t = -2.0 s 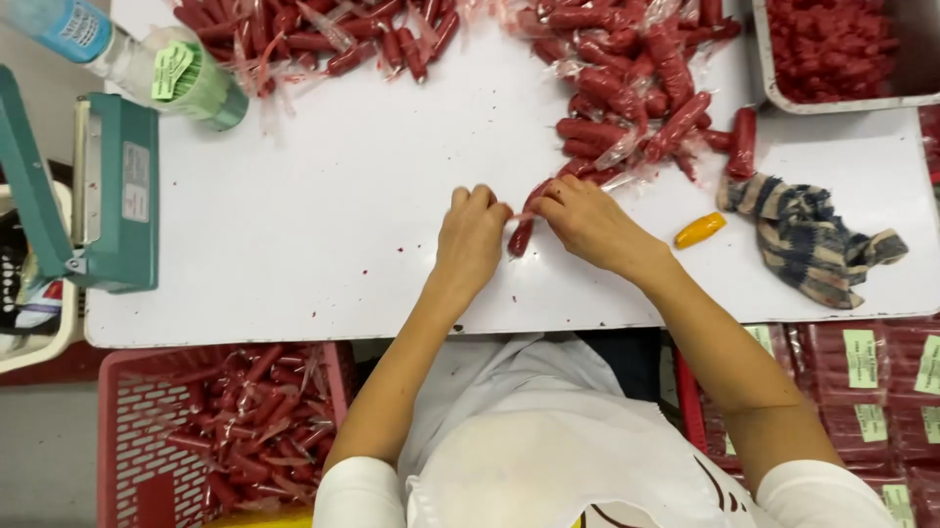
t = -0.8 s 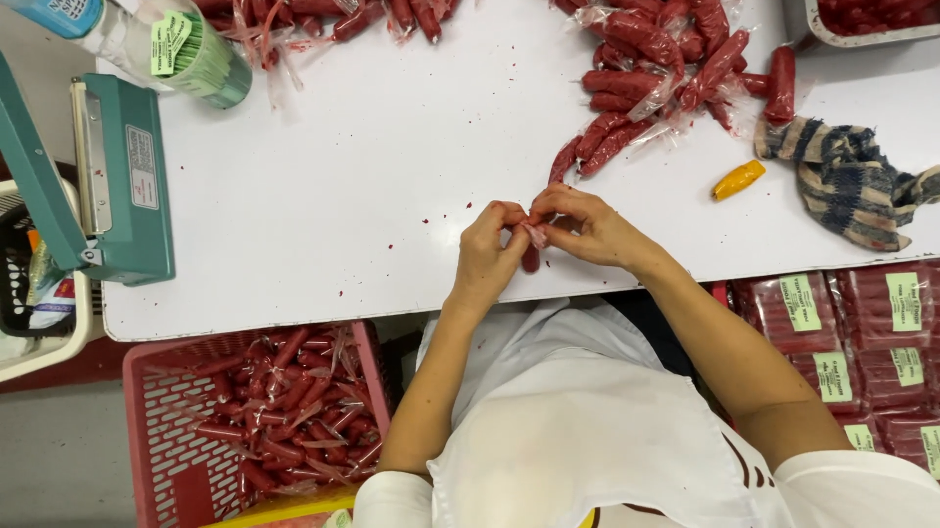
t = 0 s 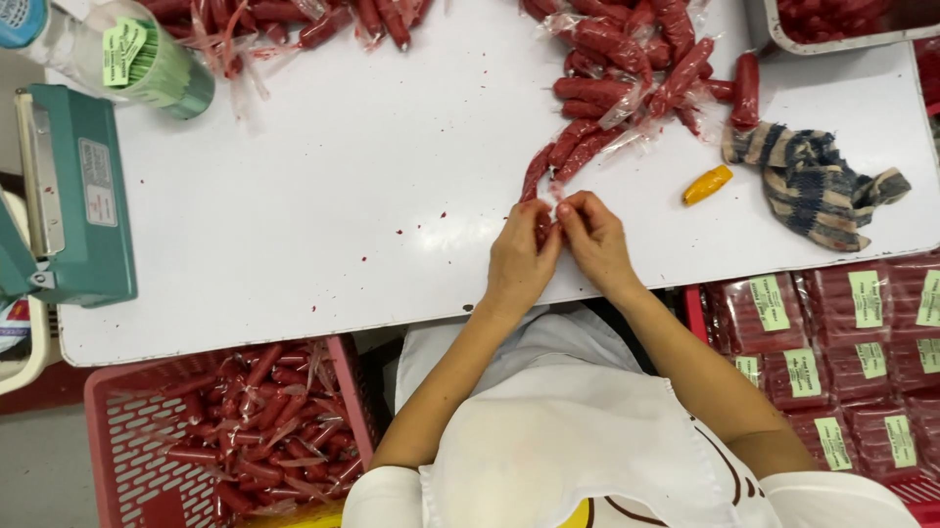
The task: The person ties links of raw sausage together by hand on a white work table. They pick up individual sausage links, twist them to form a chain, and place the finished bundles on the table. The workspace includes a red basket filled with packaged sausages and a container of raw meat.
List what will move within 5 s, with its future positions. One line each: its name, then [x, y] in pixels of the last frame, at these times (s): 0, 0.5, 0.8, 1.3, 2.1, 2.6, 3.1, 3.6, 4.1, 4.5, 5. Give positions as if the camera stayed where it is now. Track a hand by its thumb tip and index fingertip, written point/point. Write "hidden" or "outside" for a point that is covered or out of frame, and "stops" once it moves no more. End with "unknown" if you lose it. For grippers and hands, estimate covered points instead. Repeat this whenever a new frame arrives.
red sausage in clear casing: [535, 172] [535, 172] [550, 155] [482, 236] [547, 199] [603, 196] [601, 125] [524, 187] [535, 253] [546, 238] [545, 252]
left hand: [556, 223]/[548, 213] [402, 287]/[404, 284] [533, 173]/[534, 158] [499, 224]/[504, 222] [542, 191]/[550, 202] [630, 154]/[618, 174] [599, 157]/[598, 161] [531, 212]/[525, 203] [539, 224]/[535, 222] [534, 224]/[534, 225] [556, 247]/[551, 237]
right hand: [565, 205]/[559, 212] [581, 165]/[574, 174] [598, 209]/[591, 203] [500, 208]/[482, 193] [548, 197]/[546, 178] [690, 126]/[699, 108] [718, 74]/[703, 47] [540, 221]/[544, 218] [548, 222]/[546, 204] [551, 224]/[538, 210] [548, 217]/[541, 219]

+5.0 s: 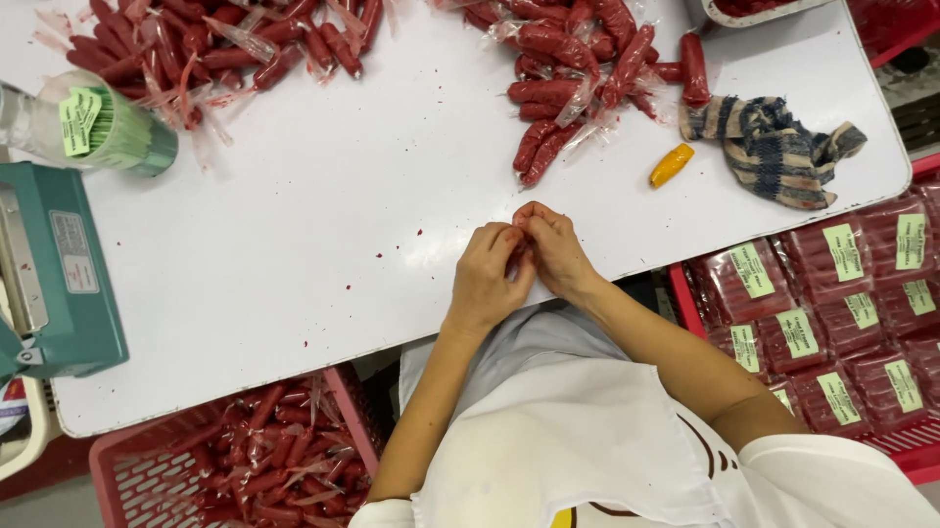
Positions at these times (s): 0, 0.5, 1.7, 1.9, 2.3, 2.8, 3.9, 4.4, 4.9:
red sausage in clear casing: [517, 258] [546, 245] hidden hidden hidden hidden hidden hidden hidden
red sausage in clear casing: [629, 65] [629, 65] [474, 257] [466, 253] [594, 189] [595, 159] [514, 227] [502, 259] [511, 246]
left hand: [529, 251]/[523, 241] [555, 239]/[557, 237] [461, 225]/[494, 229] [467, 216]/[485, 221] [623, 134]/[608, 150] [611, 111]/[620, 127] [528, 226]/[523, 220] [497, 226]/[498, 233] [498, 212]/[500, 209]
right hand: [519, 221]/[512, 225] [596, 162]/[590, 172] [517, 183]/[473, 158] [475, 226]/[448, 201] [614, 139]/[635, 124] outside [532, 223]/[527, 226] [512, 226]/[504, 215] [514, 211]/[502, 206]

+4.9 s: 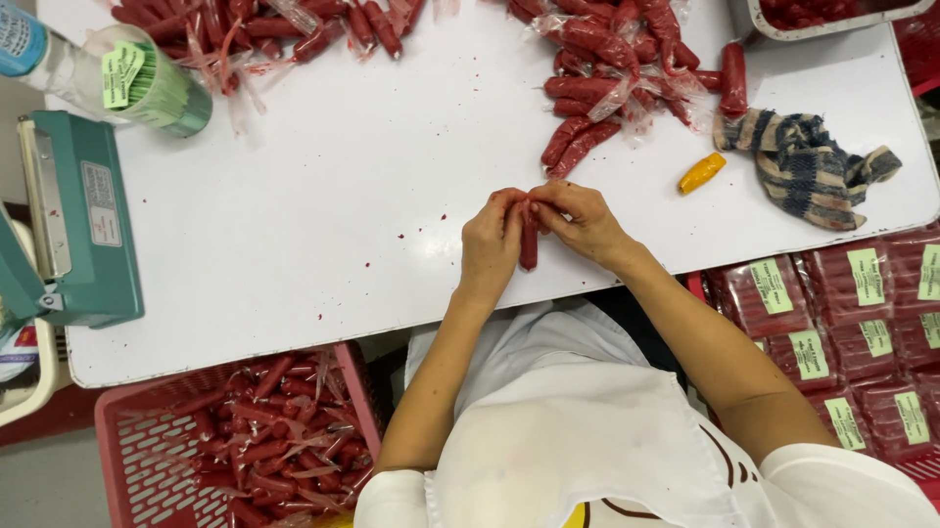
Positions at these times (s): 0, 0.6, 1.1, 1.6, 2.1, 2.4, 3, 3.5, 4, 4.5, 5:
red sausage in clear casing: [529, 239] [577, 217] [506, 245] [552, 230] [574, 223] [367, 306] hidden hidden hidden hidden hidden
red sausage in clear casing: hidden hidden hidden hidden hidden [648, 78] [604, 228] [537, 195] [669, 167] [549, 165] [487, 192]
left hand: [521, 203]/[523, 200] [566, 204]/[574, 197] [497, 213]/[498, 204] [556, 196]/[563, 196] [579, 215]/[581, 222] [364, 308]/[392, 269] [633, 190]/[635, 212] [535, 175]/[550, 186] [707, 115]/[698, 130] [553, 163]/[554, 163] [476, 238]/[471, 228]
right hand: [536, 205]/[525, 198] [577, 201]/[570, 194] [511, 213]/[505, 210] [563, 205]/[558, 198] [607, 157]/[601, 165] [608, 70]/[647, 84] [646, 161]/[646, 164] [549, 191]/[534, 156] [736, 87]/[755, 83] [719, 28]/[706, 7] [495, 247]/[499, 243]

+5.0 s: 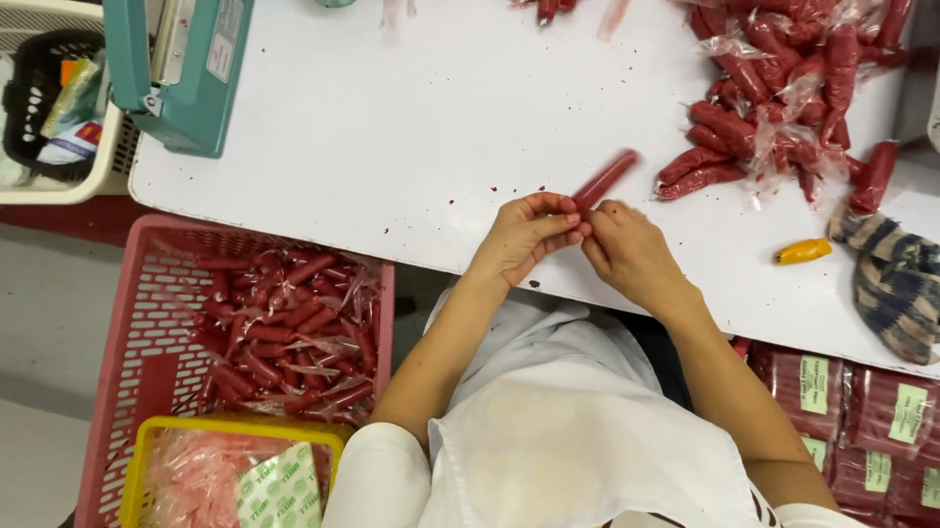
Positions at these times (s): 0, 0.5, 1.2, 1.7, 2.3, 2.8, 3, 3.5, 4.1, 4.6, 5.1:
red sausage in clear casing: [605, 180] [596, 254] [579, 227] [647, 232] [427, 209] hidden hidden hidden hidden hidden hidden
red sausage in clear casing: [742, 72] [742, 72] [742, 72] [742, 72] [734, 30] [706, 169] [707, 250] [679, 241] [648, 230] [620, 246] [637, 240]
left hand: [578, 219]/[575, 208] [618, 225]/[606, 222] [571, 214]/[569, 217] [669, 230]/[662, 226] [432, 210]/[429, 199] [703, 180]/[701, 182] [719, 229]/[710, 251] [553, 199]/[556, 199] [642, 221]/[640, 212] [619, 220]/[620, 213] [641, 220]/[649, 225]
right hand: [583, 237]/[588, 234] [625, 221]/[619, 222] [579, 220]/[573, 210] [667, 203]/[657, 211] [729, 73]/[732, 32] [741, 142]/[712, 152] [771, 162]/[744, 172] [599, 210]/[592, 205] [665, 224]/[655, 232] [623, 223]/[623, 211] [635, 223]/[636, 214]

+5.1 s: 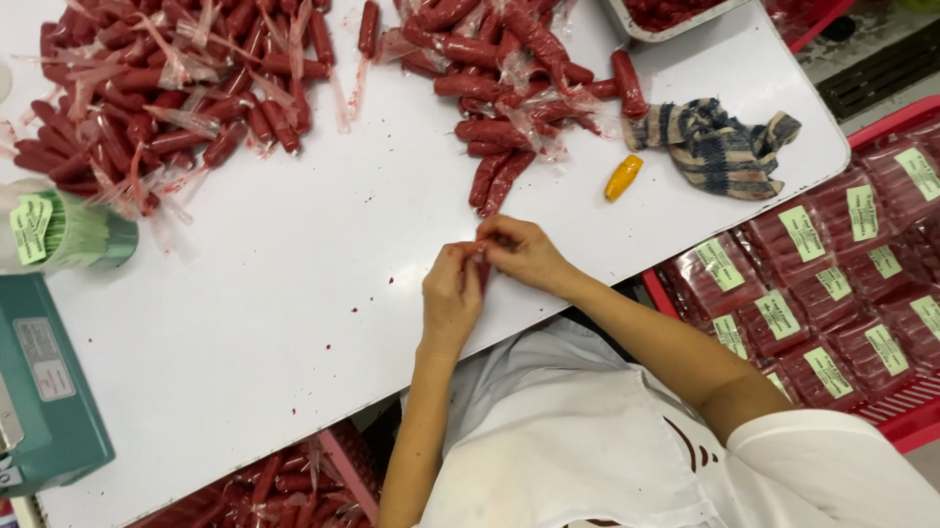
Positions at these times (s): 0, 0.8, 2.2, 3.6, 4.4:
red sausage in clear casing: [491, 132] [482, 133] [498, 272] [524, 198] [442, 254]
left hand: [471, 254]/[479, 255] [319, 363]/[296, 368] [455, 294]/[452, 282] [540, 152]/[536, 171] [450, 278]/[444, 270]
right hand: [482, 246]/[477, 238] [530, 137]/[515, 137] [475, 271]/[463, 266] outside/[700, 16] [466, 280]/[476, 277]

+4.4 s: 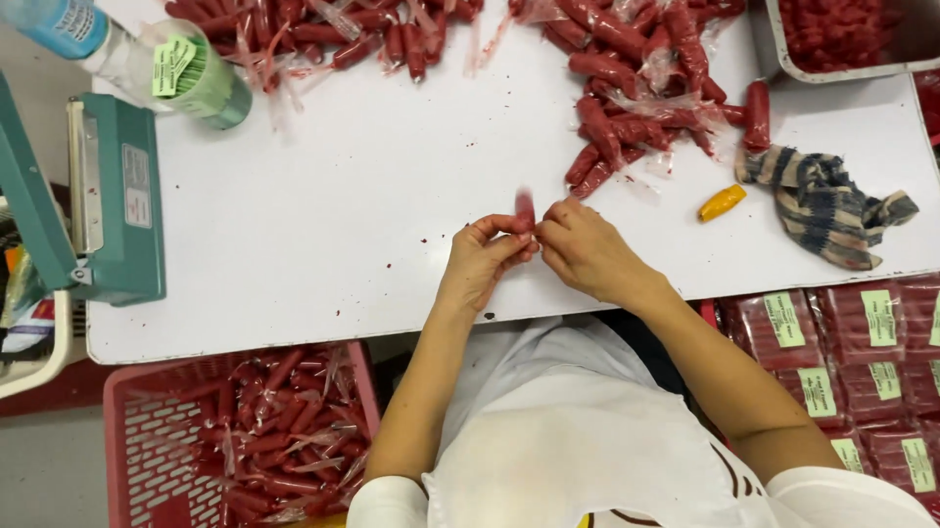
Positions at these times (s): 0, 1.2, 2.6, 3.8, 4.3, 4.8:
red sausage in clear casing: [524, 214] [530, 247] hidden hidden hidden hidden
red sausage in clear casing: [599, 131] [599, 131] [606, 281] [640, 205] [567, 190] [539, 229]
left hand: [528, 236]/[525, 228] [527, 237]/[532, 244] [635, 237]/[645, 254] [683, 160]/[676, 180] [560, 199]/[563, 195] [540, 234]/[538, 223]
right hand: [541, 245]/[551, 246] [536, 235]/[529, 227] [645, 201]/[650, 210] [760, 94]/[785, 93] [612, 195]/[600, 188] [557, 237]/[557, 239]

